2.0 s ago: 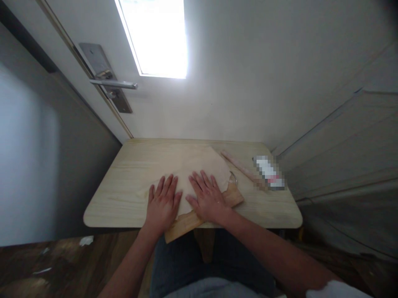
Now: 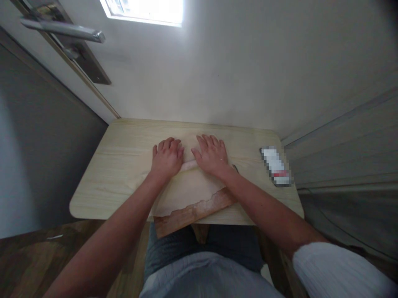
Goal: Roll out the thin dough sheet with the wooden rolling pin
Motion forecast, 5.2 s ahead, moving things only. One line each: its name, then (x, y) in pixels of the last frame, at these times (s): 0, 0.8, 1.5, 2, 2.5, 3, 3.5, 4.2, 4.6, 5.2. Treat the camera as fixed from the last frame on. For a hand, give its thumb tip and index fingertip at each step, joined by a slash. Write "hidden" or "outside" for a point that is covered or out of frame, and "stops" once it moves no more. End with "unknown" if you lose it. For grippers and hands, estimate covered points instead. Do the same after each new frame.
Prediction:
wooden rolling pin: (189, 166) (196, 177) (203, 185) (197, 173) (195, 171) (198, 176) (204, 191) (197, 171) (208, 197) (199, 175)
left hand: (183, 150)/(181, 142) (191, 167)/(188, 155) (196, 184)/(192, 167) (192, 164)/(191, 150) (187, 152)/(186, 142) (192, 161)/(192, 149) (200, 186)/(198, 168) (192, 154)/(191, 142) (205, 204)/(204, 183) (196, 159)/(193, 146)
right hand: (194, 149)/(199, 137) (202, 170)/(206, 153) (208, 187)/(213, 168) (196, 150)/(201, 136) (199, 146)/(204, 135) (202, 155)/(207, 142) (209, 181)/(215, 164) (201, 150)/(206, 136) (213, 201)/(218, 180) (202, 156)/(206, 141)

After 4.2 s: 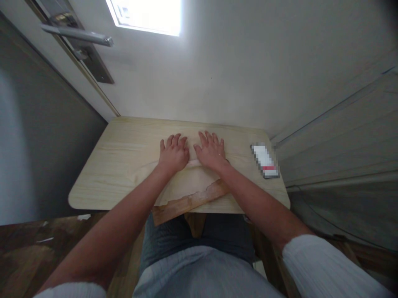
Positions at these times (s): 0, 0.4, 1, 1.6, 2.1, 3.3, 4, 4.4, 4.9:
wooden rolling pin: (192, 164) (201, 184) (193, 166) (200, 178) (201, 178) (227, 173) (211, 190) (229, 174) (205, 191)
left hand: (187, 149)/(187, 138) (199, 192)/(198, 174) (191, 153)/(188, 141) (199, 180)/(198, 164) (199, 183)/(200, 169) (226, 149)/(227, 139) (203, 185)/(208, 168) (232, 151)/(232, 141) (202, 192)/(202, 173)
right hand: (196, 145)/(201, 133) (207, 190)/(211, 171) (197, 151)/(201, 138) (205, 177)/(207, 162) (205, 181)/(207, 166) (235, 182)/(239, 170) (213, 217)/(219, 192) (231, 187)/(237, 173) (210, 213)/(215, 191)

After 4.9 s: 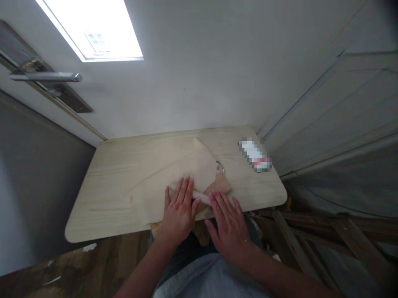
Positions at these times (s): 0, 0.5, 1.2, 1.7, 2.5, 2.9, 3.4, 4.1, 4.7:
thin dough sheet: (174, 172) (174, 172) (174, 172) (174, 172) (174, 172) (174, 172) (174, 172) (164, 181) (154, 192)
wooden rolling pin: (200, 197) (220, 175) (209, 193) (222, 172) (205, 196) (223, 171) (213, 194) (202, 175) (192, 171)
wooden cutting board with metal handle: (202, 206) (202, 206) (202, 206) (202, 206) (202, 206) (202, 206) (202, 206) (188, 211) (198, 189)
left hand: (198, 199)/(194, 180) (216, 154)/(215, 143) (203, 189)/(201, 171) (220, 148)/(217, 139) (202, 199)/(197, 179) (219, 147)/(214, 136) (208, 195)/(204, 177) (178, 228)/(174, 205) (207, 226)/(206, 204)
right hand: (209, 219)/(210, 196) (226, 182)/(229, 168) (214, 210)/(213, 189) (229, 178)/(232, 166) (216, 212)/(213, 194) (234, 181)/(235, 168) (223, 202)/(221, 191) (215, 184)/(215, 175) (206, 177)/(206, 170)

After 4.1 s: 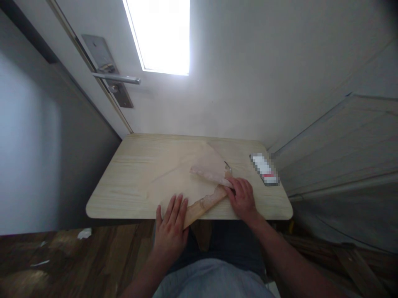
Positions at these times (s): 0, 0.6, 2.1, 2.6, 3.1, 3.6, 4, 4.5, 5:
thin dough sheet: (182, 176) (175, 183) (190, 173) stops
wooden rolling pin: (215, 178) (206, 172) (210, 192) (194, 163) (206, 169) (213, 180) (210, 170) (208, 176) (208, 192)
wooden cutting board with metal handle: (199, 208) (214, 188) (219, 186) stops
left hand: (187, 223)/(188, 200) (216, 225)/(218, 203) (203, 198)/(202, 189) (190, 160)/(185, 152) (202, 175)/(198, 163) (206, 183)/(208, 174) (204, 155)/(203, 149) (204, 162)/(204, 151) (200, 194)/(200, 177)
right hand: (226, 188)/(227, 180) (219, 180)/(219, 174) (223, 195)/(221, 187) (201, 152)/(201, 148) (213, 168)/(214, 157) (216, 184)/(219, 178) (217, 174)/(221, 171) (218, 168)/(221, 159) (214, 202)/(218, 184)

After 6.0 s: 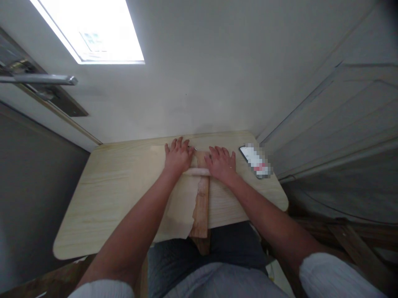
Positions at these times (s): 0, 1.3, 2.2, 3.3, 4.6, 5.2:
thin dough sheet: (167, 192) (167, 192) (167, 192) (160, 194) (163, 179) (171, 176)
wooden rolling pin: (198, 171) (189, 192) (174, 186) (204, 194) (162, 183) (165, 185)
wooden cutting board with metal handle: (202, 196) (202, 196) (202, 196) (199, 202) (179, 211) (185, 209)
left hand: (193, 149)/(189, 141) (184, 208)/(179, 203) (165, 184)/(160, 171) (192, 230)/(184, 200) (123, 206)/(124, 198) (151, 171)/(150, 160)
right hand: (207, 156)/(210, 148) (202, 189)/(200, 176) (173, 161)/(175, 148) (216, 199)/(216, 191) (172, 188)/(172, 178) (172, 176)/(176, 161)

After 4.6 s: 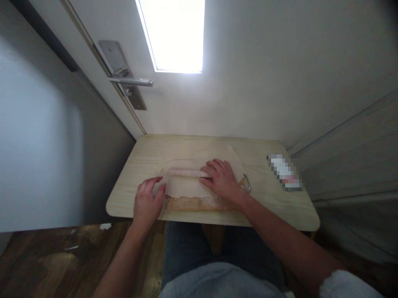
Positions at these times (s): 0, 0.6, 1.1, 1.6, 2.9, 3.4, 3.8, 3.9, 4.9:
wooden rolling pin: (193, 173) (195, 175) (195, 188) (195, 174) (219, 188) (229, 175) (228, 176) (229, 180) (249, 180)
left hand: (163, 183)/(163, 178) (185, 161)/(185, 152) (183, 183)/(184, 171) (186, 160)/(185, 150) (211, 192)/(210, 183) (224, 166)/(222, 156) (223, 166)/(222, 156) (222, 174)/(222, 163) (242, 162)/(240, 154)
right hand: (202, 179)/(202, 170) (202, 169)/(207, 157) (198, 202)/(209, 178) (202, 165)/(206, 154) (231, 195)/(232, 188) (237, 171)/(241, 160) (238, 172)/(242, 161) (238, 181)/(242, 169) (262, 191)/(262, 186)

